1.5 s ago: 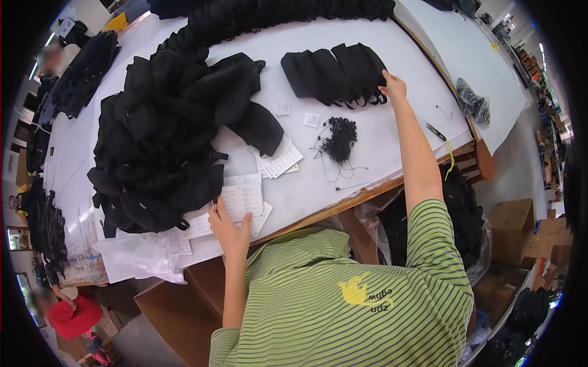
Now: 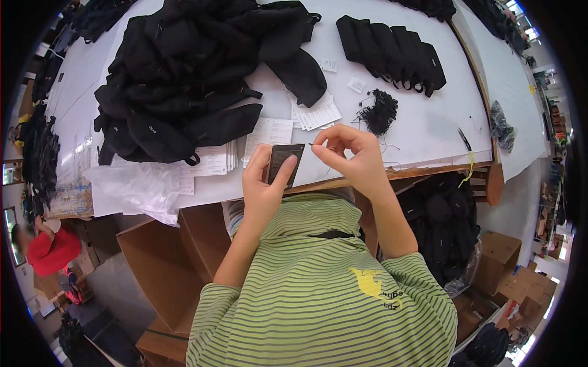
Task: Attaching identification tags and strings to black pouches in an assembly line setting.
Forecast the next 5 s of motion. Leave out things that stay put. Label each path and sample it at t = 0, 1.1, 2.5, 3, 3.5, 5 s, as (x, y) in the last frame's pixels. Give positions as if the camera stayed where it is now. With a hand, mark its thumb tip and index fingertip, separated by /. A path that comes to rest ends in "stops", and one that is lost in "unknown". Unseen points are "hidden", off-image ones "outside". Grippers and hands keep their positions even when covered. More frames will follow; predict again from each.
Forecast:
black and white hang tags: (286, 164) (300, 177) (284, 172) (304, 174) (306, 176) (295, 198)
thin black tag string: (311, 145) (302, 159) hidden (299, 164) (300, 172) (299, 179)
left hand: (295, 159)/(289, 158) (296, 158)/(294, 157) (284, 162)/(282, 158) (288, 171)/(285, 163) (298, 181)/(291, 175) (295, 172)/(292, 173)
right hand: (316, 151)/(319, 148) (307, 163)/(307, 163) (297, 169)/(298, 163) (308, 164)/(310, 160) (307, 174)/(306, 165) (301, 191)/(301, 185)

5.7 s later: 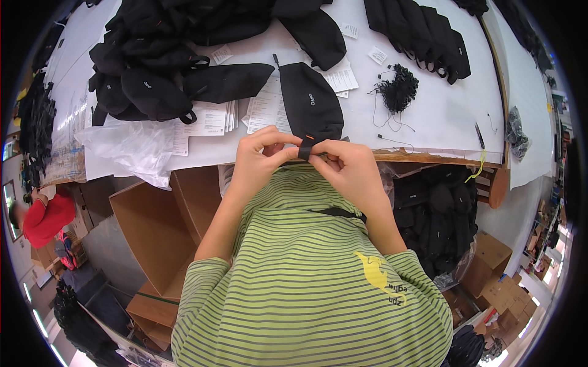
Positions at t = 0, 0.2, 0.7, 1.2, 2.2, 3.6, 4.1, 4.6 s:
black zippered pouch: (311, 103) (309, 103) (305, 103) (305, 105) (305, 105) (308, 98) (313, 131) (295, 153)
black and white hang tags: (303, 166) (305, 165) (309, 163) (312, 175) (317, 164) hidden hidden hidden
left hand: (297, 152)/(296, 145) (302, 154)/(301, 146) (290, 146)/(288, 141) (290, 149)/(288, 143) (303, 156)/(299, 158) (337, 206)/(331, 196) (300, 146)/(307, 133) (290, 165)/(301, 159)
right hand: (313, 159)/(314, 154) (311, 160)/(312, 154) (332, 141)/(333, 132) (310, 165)/(309, 159) (316, 149)/(314, 150) (297, 129)/(312, 120) (337, 141)/(339, 135) (323, 159)/(324, 152)

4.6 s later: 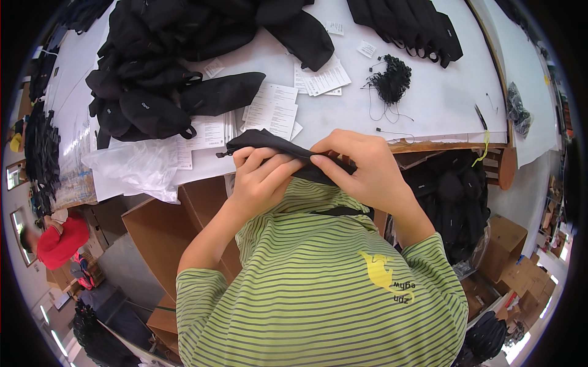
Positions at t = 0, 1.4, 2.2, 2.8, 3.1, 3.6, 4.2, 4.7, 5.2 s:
black zippered pouch: (292, 156) (299, 174) (313, 166) (315, 156) (313, 143) (310, 123) (268, 105) (308, 124) (279, 112)
left hand: (290, 168)/(299, 161) (289, 195)/(286, 181) (302, 171)/(301, 158) (231, 53)/(221, 60) (216, 70)/(211, 61) (291, 120)/(286, 99) (284, 125)/(277, 105) (319, 147)/(313, 123) (280, 120)/(292, 111)
right hand: (318, 159)/(319, 153) (361, 91)/(343, 104) (319, 155)/(334, 149) (339, 180)/(345, 167) (342, 165)/(348, 156) (336, 148)/(343, 138) (344, 115)/(328, 119) (343, 75)/(349, 72) (309, 125)/(314, 115)

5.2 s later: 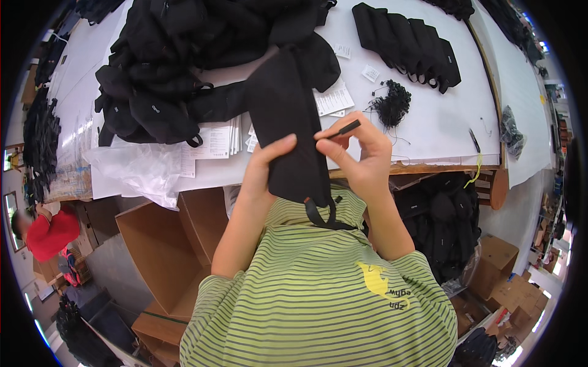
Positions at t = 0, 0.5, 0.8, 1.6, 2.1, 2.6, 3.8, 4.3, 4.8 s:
black zippered pouch: (288, 128) (264, 124) (253, 112) (304, 125) (312, 130) (453, 48) (455, 59) stops
black and white hang tags: hidden hidden hidden hidden hidden hidden (248, 126) (239, 127) (282, 153)
thin black tag string: hidden hidden hidden hidden hidden hidden (370, 127) (411, 73) (321, 134)
left hand: (289, 137)/(300, 129) (254, 123)/(274, 120) (244, 119)/(265, 109) (276, 132)/(265, 124) (276, 125)/(274, 125) (271, 150)/(257, 123) (244, 135)/(232, 123) (230, 132)/(223, 127) (292, 149)/(288, 141)
right hand: (319, 144)/(323, 135) (303, 183)/(306, 174) (334, 150)/(351, 122) (344, 129)/(346, 116) (351, 127)/(353, 115) (470, 83)/(466, 76) (366, 115)/(369, 114) (421, 64)/(422, 64) (324, 139)/(327, 136)

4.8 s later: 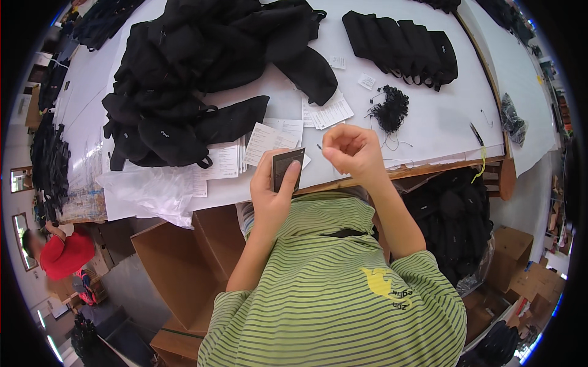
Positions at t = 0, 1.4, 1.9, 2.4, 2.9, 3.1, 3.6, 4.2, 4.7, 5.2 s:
black zippered pouch: hidden hidden hidden (205, 103) (201, 97) (231, 118) (278, 144) (277, 146) (282, 143) (282, 145)
black and white hang tags: (287, 169) (290, 169) (298, 198) (297, 157) (315, 161) (303, 152) (297, 167) (289, 188) (303, 180) (311, 179)
thin black tag string: (321, 148) (306, 155) (302, 176) (311, 172) (321, 146) (311, 147) (304, 158) (293, 174) (301, 170) (299, 176)
left hand: (295, 164)/(291, 157) (297, 169)/(298, 155) (295, 175)/(299, 177) (269, 130)/(269, 127) (215, 95)/(221, 88) (266, 129)/(262, 119) (274, 185)/(271, 175) (255, 178)/(258, 176) (292, 179)/(289, 178) (297, 181)/(292, 181)
right hand: (324, 152)/(326, 149) (309, 159)/(312, 153) (307, 177)/(309, 171) (307, 167)/(310, 168) (327, 152)/(327, 154) (313, 150)/(314, 151) (289, 184)/(288, 177) (314, 166)/(314, 157) (313, 168)/(320, 171) (306, 178)/(309, 177)

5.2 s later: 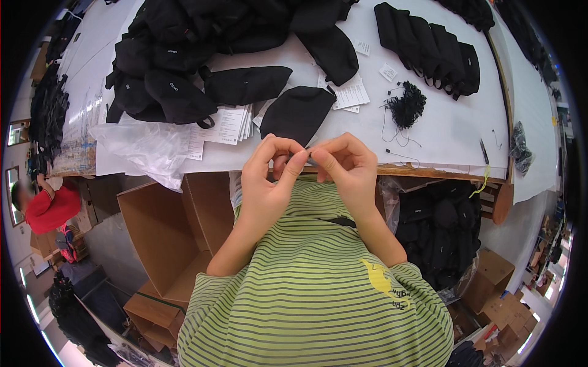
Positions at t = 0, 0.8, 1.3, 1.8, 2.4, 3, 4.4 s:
black zippered pouch: (298, 114) (319, 124) (322, 99) (332, 83) (323, 110) (319, 155) (308, 162)
black and white hang tags: (320, 157) (336, 157) (388, 108) (399, 101) (398, 115) (394, 131) (376, 116)
thin black tag string: (308, 151) (349, 143) (392, 122) (401, 122) (412, 136) (408, 142) (348, 110)
left hand: (304, 156)/(299, 155) (313, 127)/(330, 131) (299, 96)/(308, 85) (302, 81)/(305, 72) (291, 104)/(290, 92) (297, 157)/(294, 144) (294, 173)/(292, 166)
right hand: (315, 154)/(318, 154) (371, 133)/(367, 143) (423, 124)/(416, 132) (433, 131)/(427, 140) (447, 145)/(440, 154) (444, 140)/(434, 146) (367, 118)/(366, 118)

